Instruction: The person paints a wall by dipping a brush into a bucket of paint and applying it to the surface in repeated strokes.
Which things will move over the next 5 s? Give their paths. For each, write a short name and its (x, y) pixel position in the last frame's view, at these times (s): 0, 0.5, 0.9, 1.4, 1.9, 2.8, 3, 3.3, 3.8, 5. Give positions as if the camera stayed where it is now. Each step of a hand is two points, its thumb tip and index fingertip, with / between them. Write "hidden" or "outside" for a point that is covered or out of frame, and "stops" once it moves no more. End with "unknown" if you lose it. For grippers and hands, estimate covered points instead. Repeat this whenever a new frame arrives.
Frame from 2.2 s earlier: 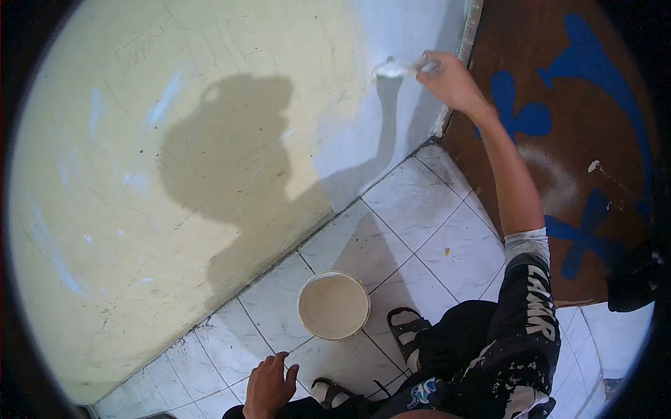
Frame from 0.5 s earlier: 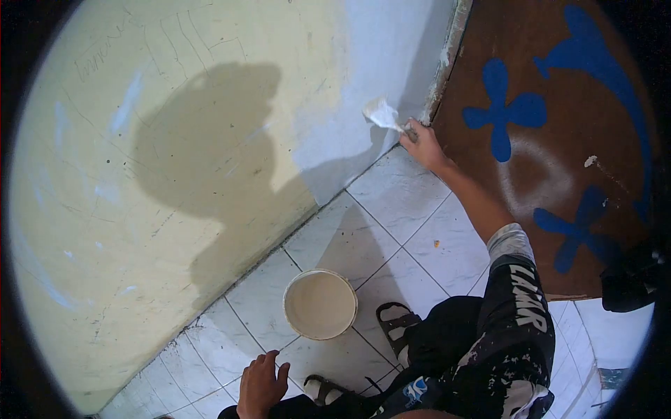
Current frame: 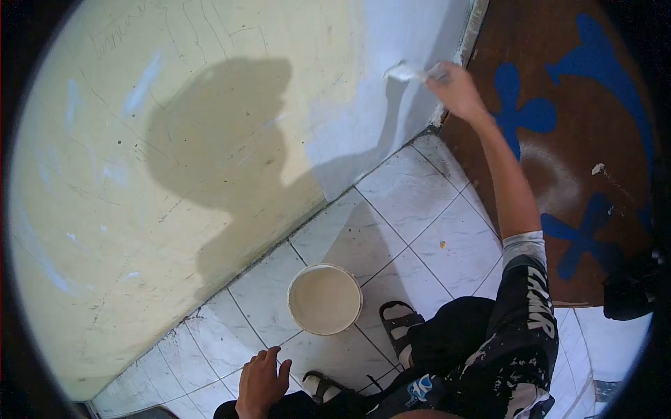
white paintbrush: (413, 73) (319, 233) (315, 298) (317, 298) (326, 305) (340, 279) (334, 266) (328, 160) hidden outside
left hand: (287, 363)/(276, 352) (288, 369)/(276, 355) (279, 380)/(268, 365) (276, 383)/(266, 368) (279, 383)/(268, 367) (279, 379)/(267, 364) (280, 377)/(268, 361) (285, 367)/(273, 352) (289, 351)/(277, 338) (282, 355)/(270, 343)
right hand: (429, 82)/(431, 78) (350, 225)/(334, 212) (332, 299)/(318, 296) (329, 300)/(322, 298) (333, 298)/(330, 293) (361, 265)/(367, 276) (360, 256)/(361, 273) (382, 182)/(364, 182) unknown

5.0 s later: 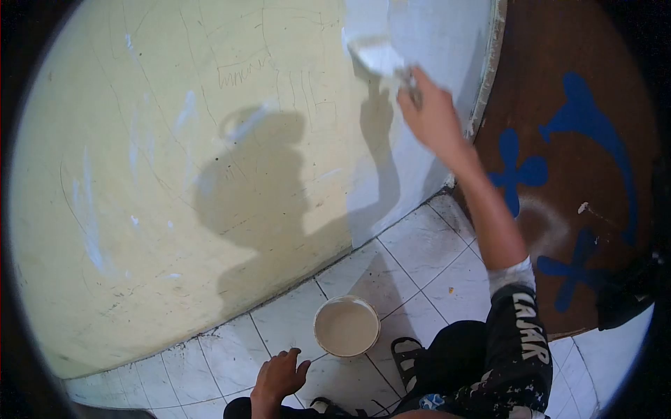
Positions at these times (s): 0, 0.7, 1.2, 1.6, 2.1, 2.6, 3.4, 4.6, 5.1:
white paintbrush: (388, 63) (401, 65) (431, 62) (400, 125) (429, 70) (407, 160) (401, 195) (396, 186) (401, 169)
right hand: (403, 94)/(409, 72) (414, 88)/(418, 71) (457, 85)/(460, 65) (415, 147)/(416, 128) (455, 90)/(452, 98) (424, 169)/(422, 173) (415, 210)/(411, 196) (407, 203)/(406, 191) (413, 176)/(412, 166)

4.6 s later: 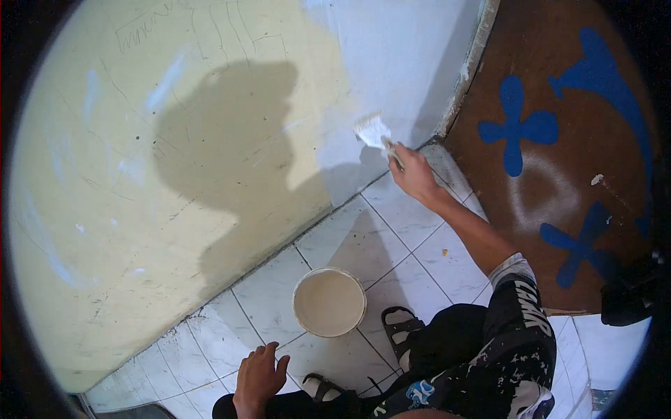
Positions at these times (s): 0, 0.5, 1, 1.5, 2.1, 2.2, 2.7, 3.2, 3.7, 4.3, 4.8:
white paintbrush: (377, 137) (383, 116) (402, 19) (390, 163) (461, 5) (468, 0) (405, 107) (322, 301) (321, 301) (329, 300) (344, 279)
left hand: (286, 359)/(274, 348) (288, 361)/(276, 348) (289, 358)/(277, 345) (292, 359)/(280, 347) (292, 358)/(280, 345) (288, 357)/(278, 344) (293, 361)/(279, 348) (314, 384)/(304, 372) (281, 392)/(271, 381) (276, 390)/(269, 374) (280, 388)/(271, 371)
right hand: (392, 158)/(390, 143) (398, 125)/(397, 112) (417, 42)/(426, 28) (405, 171)/(405, 159) (448, 8)/(451, 8) outside (418, 127)/(425, 113) (341, 298)/(331, 292) (334, 305)/(326, 302) (340, 287)/(350, 289) (365, 267)/(369, 283)

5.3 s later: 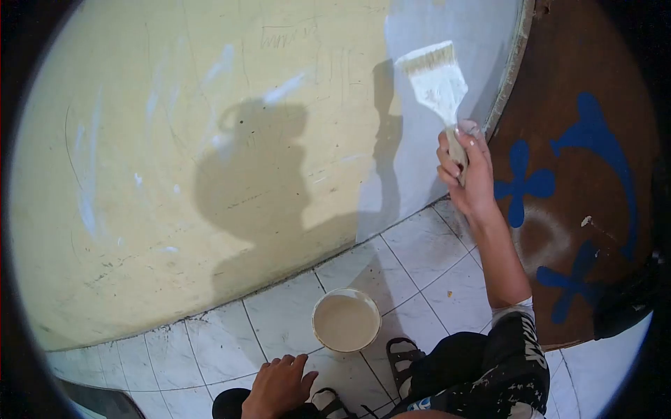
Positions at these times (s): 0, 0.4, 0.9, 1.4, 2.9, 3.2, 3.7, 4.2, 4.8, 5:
white paintbrush: (441, 94) (420, 29) (411, 67) (392, 98) (394, 154) (417, 71) (385, 203) (399, 150) (400, 132) (391, 180)
right hand: (458, 128)/(455, 129) (428, 56)/(430, 45) (421, 103)/(424, 89) (412, 124)/(416, 105) (412, 175)/(411, 157) (434, 102)/(437, 81) (395, 221)/(395, 210) (412, 158)/(414, 149) (405, 160)/(408, 144) (400, 203)/(401, 190)

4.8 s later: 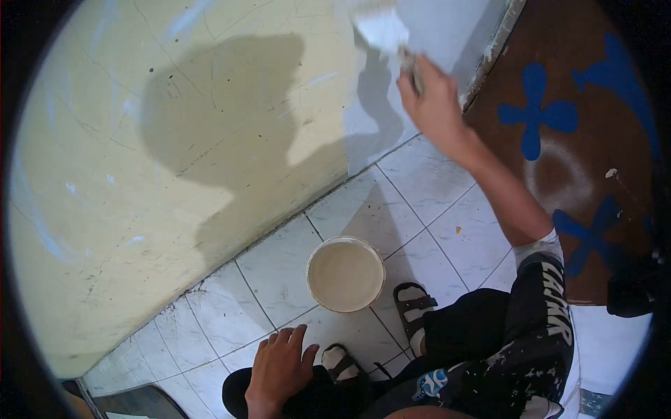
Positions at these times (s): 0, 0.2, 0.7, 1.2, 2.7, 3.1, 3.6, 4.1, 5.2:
white paintbrush: (390, 37) (384, 102) (396, 88) (465, 20) (342, 189) (339, 278) (333, 277) stops
left hand: (315, 347)/(302, 327) (316, 348)/(304, 328) (315, 357)/(301, 337) (314, 351)/(300, 331) (312, 356)/(299, 337) (313, 364)/(300, 345) unknown
right hand: (401, 74)/(403, 52) (398, 131)/(397, 114) (410, 98)/(412, 92) (442, 7)/(443, 2) (365, 199)/(356, 182) (360, 277)/(344, 275) (350, 276)/(336, 278) (343, 278)/(331, 278) (349, 280)/(343, 278)

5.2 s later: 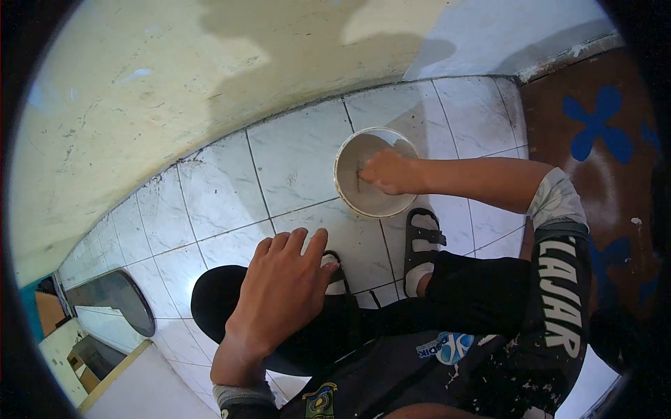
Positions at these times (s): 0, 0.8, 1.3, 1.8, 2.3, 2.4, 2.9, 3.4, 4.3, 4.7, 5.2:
white paintbrush: (364, 170) (414, 161) (420, 153) (419, 164) (445, 111) (462, 73) (485, 49) (511, 15) (517, 6) (463, 62) (515, 1)
right hand: (380, 182)/(373, 178) (441, 149)/(446, 152) (452, 145)/(452, 152) (449, 155)/(450, 165) (479, 116)/(471, 126) (499, 98)/(485, 100) (501, 74)/(496, 79) (529, 40)/(524, 46) (535, 32)/(528, 39) (474, 79)/(471, 87) (533, 34)/(526, 42)

